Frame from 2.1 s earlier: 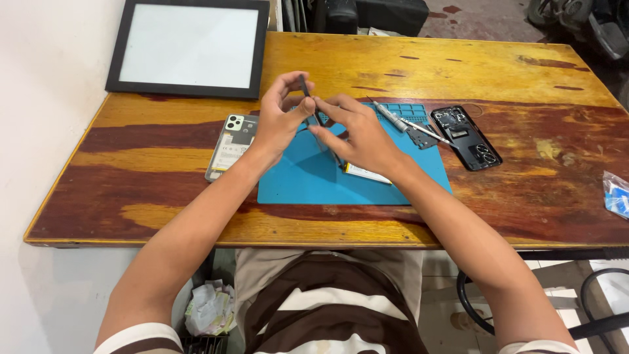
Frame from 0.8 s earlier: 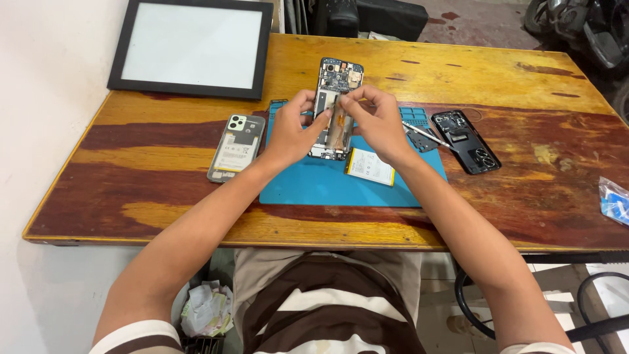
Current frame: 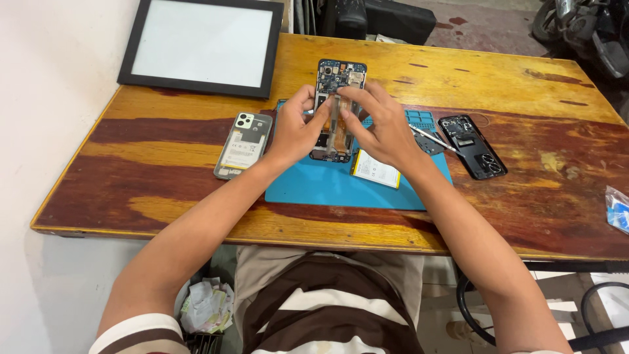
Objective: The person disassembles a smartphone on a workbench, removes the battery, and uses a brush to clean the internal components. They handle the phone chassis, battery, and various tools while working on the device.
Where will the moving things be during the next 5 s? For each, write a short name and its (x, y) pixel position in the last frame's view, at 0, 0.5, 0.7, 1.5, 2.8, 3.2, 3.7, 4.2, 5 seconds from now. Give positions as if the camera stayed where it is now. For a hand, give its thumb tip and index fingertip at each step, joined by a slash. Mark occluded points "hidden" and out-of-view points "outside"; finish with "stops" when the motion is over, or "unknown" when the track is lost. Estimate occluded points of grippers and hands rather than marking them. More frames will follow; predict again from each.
open smartphone chassis: (337, 110) (336, 111) (338, 112) (338, 112) (341, 114) (344, 120) (345, 124) (315, 101) (320, 94)
white battery with yellow edges: (376, 170) (376, 170) (376, 170) (376, 170) (376, 170) (376, 170) (376, 170) (376, 170) (381, 133)
left hand: (331, 101)/(330, 102) (330, 103)/(330, 99) (332, 104)/(332, 99) (335, 104)/(337, 97) (337, 108)/(338, 100) (343, 114)/(346, 101) (342, 119)/(343, 100) (303, 98)/(305, 84) (307, 94)/(311, 77)
right hand: (343, 112)/(340, 91) (337, 121)/(337, 92) (338, 122)/(338, 92) (347, 119)/(343, 91) (353, 98)/(366, 70) (351, 101)/(367, 85) (363, 89)/(364, 80) (349, 139)/(378, 140) (372, 122)/(380, 117)

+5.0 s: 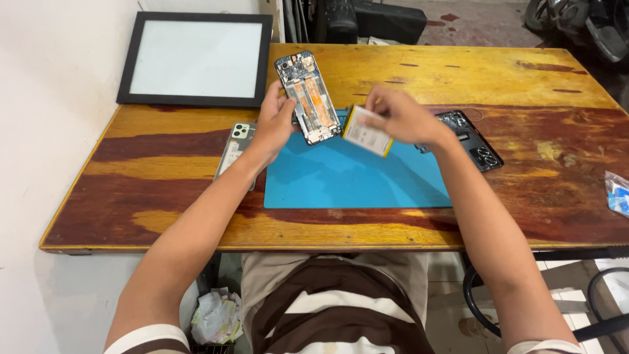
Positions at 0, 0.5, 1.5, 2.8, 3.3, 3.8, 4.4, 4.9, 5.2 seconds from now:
open smartphone chassis: (308, 97) (319, 104) (321, 108) (320, 108) (320, 108) (324, 108) (296, 116) (296, 134) (295, 145)
white battery with yellow edges: (369, 131) (342, 111) (325, 123) (325, 120) (326, 118) (330, 119) (366, 126) (362, 149) (366, 145)
left hand: (294, 98)/(298, 81) (308, 106)/(311, 88) (318, 106)/(316, 96) (312, 100)/(318, 95) (306, 99)/(318, 96) (310, 101)/(324, 104) (278, 91)/(300, 100) (310, 152)/(289, 110) (304, 165)/(295, 118)
right hand: (362, 120)/(369, 114) (349, 106)/(349, 90) (329, 123)/(342, 109) (331, 116)/(337, 111) (319, 138)/(334, 94) (323, 133)/(335, 90) (359, 103)/(361, 102) (348, 134)/(349, 128) (363, 117)/(365, 114)

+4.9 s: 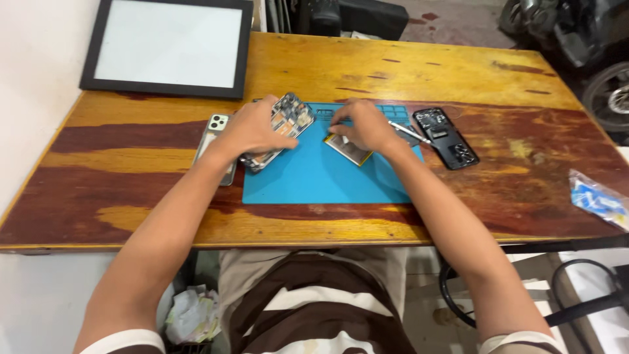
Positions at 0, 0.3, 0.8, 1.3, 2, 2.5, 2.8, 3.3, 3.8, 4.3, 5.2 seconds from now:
open smartphone chassis: (280, 128) (279, 140) (288, 154) (288, 157) stops
silver precision screwdriver: (380, 116) (380, 116) (380, 116) (380, 116) (380, 116) (380, 116) (380, 116) (377, 115) (366, 123) (366, 125) (372, 120)
left hand: (294, 147)/(273, 102) (288, 160)/(279, 111) (294, 175)/(311, 133) (296, 180)/(311, 137) (249, 87)/(243, 103) (263, 102)/(262, 104) (272, 107)/(270, 102) (276, 108)/(273, 103) (241, 91)/(233, 98) (240, 115)/(227, 113) (285, 136)/(280, 126)
right hand: (333, 130)/(335, 124) (349, 114)/(351, 111) (424, 92)/(433, 97) (400, 115)/(406, 111) (461, 79)/(452, 108) (439, 102)/(445, 113) (404, 110)/(412, 107) (381, 129)/(380, 121) (381, 140)/(381, 128) (380, 139)/(380, 129) (366, 134)/(376, 131)

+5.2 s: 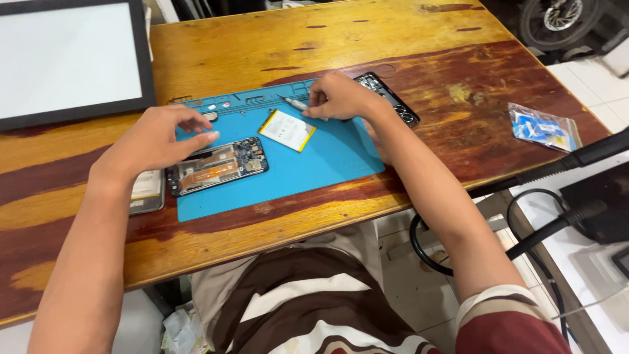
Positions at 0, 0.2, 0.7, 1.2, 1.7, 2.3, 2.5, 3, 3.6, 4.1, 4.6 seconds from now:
silver precision screwdriver: (298, 104) (298, 103) (292, 109) (287, 110) (287, 109) (287, 109) (287, 109) (287, 109) (287, 109) (288, 103) (305, 71)
small black speaker module: (204, 117) (204, 117) (204, 117) (204, 117) hidden hidden hidden (203, 120) (220, 124) (217, 125) (222, 124)
left hand: (214, 139)/(208, 127) (225, 159)/(210, 140) (231, 184)/(221, 143) (235, 180)/(224, 144) (224, 148)/(219, 146) (231, 173)/(225, 156) (234, 174)/(229, 162) (198, 127)/(196, 110) (213, 122)/(214, 112) (224, 132)/(218, 123) (235, 160)/(227, 134)
right hand: (306, 116)/(316, 110) (306, 115)/(316, 110) (307, 117)/(310, 110) (307, 115)/(309, 108) (290, 129)/(295, 116) (285, 152)/(278, 108) (292, 124)/(293, 96) (284, 135)/(288, 113) (292, 123)/(297, 108) (304, 109)/(305, 103) (317, 88)/(316, 74)

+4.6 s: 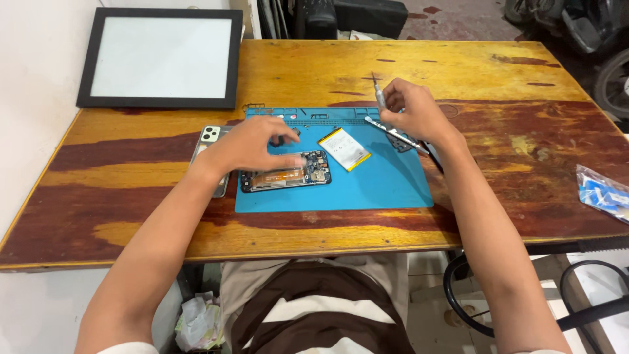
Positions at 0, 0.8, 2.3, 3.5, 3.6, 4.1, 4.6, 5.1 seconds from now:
open smartphone chassis: (285, 172) (285, 173) (281, 129) (300, 140) (299, 158) (307, 168) (306, 173) (311, 172)
silver precision screwdriver: (379, 97) (362, 119) (372, 138) stops
black cleaning brush: hidden hidden hidden (96, 140) (96, 140) (80, 151) (100, 134) (299, 111)
left hand: (299, 168)/(295, 143) (297, 198)/(294, 151) (246, 88)/(297, 103) (253, 99)/(266, 117) (214, 82)/(230, 113) (148, 121)/(144, 122) (119, 110)/(120, 113) (285, 95)/(283, 87)
right hand: (383, 114)/(385, 101) (365, 130)/(363, 117) (299, 156)/(309, 149) (307, 178)/(316, 150) (310, 191)/(317, 161) (301, 189)/(305, 149) (307, 196)/(306, 150) (313, 142)/(310, 119)

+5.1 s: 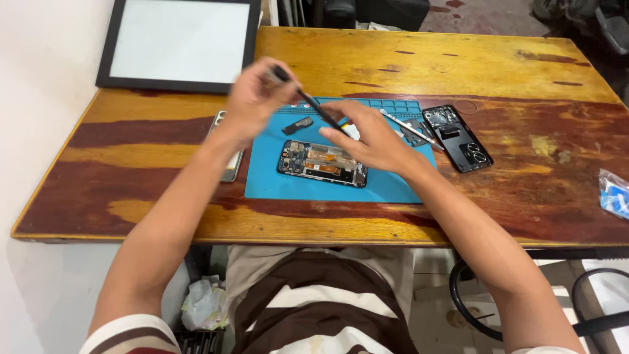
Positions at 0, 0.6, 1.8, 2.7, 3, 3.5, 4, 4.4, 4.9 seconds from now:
open smartphone chassis: (322, 164) (321, 165) (313, 169) (313, 169) (312, 169) (319, 165) (307, 107) (286, 122) (298, 138)
black cleaning brush: (311, 101) (332, 144) (350, 148) (346, 170) (337, 169) (340, 128) (345, 81) (332, 113) (323, 114)
left hand: (298, 86)/(297, 79) (302, 186)/(311, 144) (294, 190)/(297, 152) (289, 193)/(300, 150) (289, 193)/(300, 150) (295, 188)/(304, 134) (250, 76)/(297, 65) (264, 84)/(308, 96) (315, 127)/(326, 125)
right hand: (325, 134)/(323, 111) (350, 142)/(345, 139) (359, 147)/(379, 150) (363, 167)/(385, 162) (353, 166)/(378, 159) (344, 144)/(351, 129) (340, 118)/(341, 128) (340, 117)/(346, 132) (332, 119)/(353, 134)

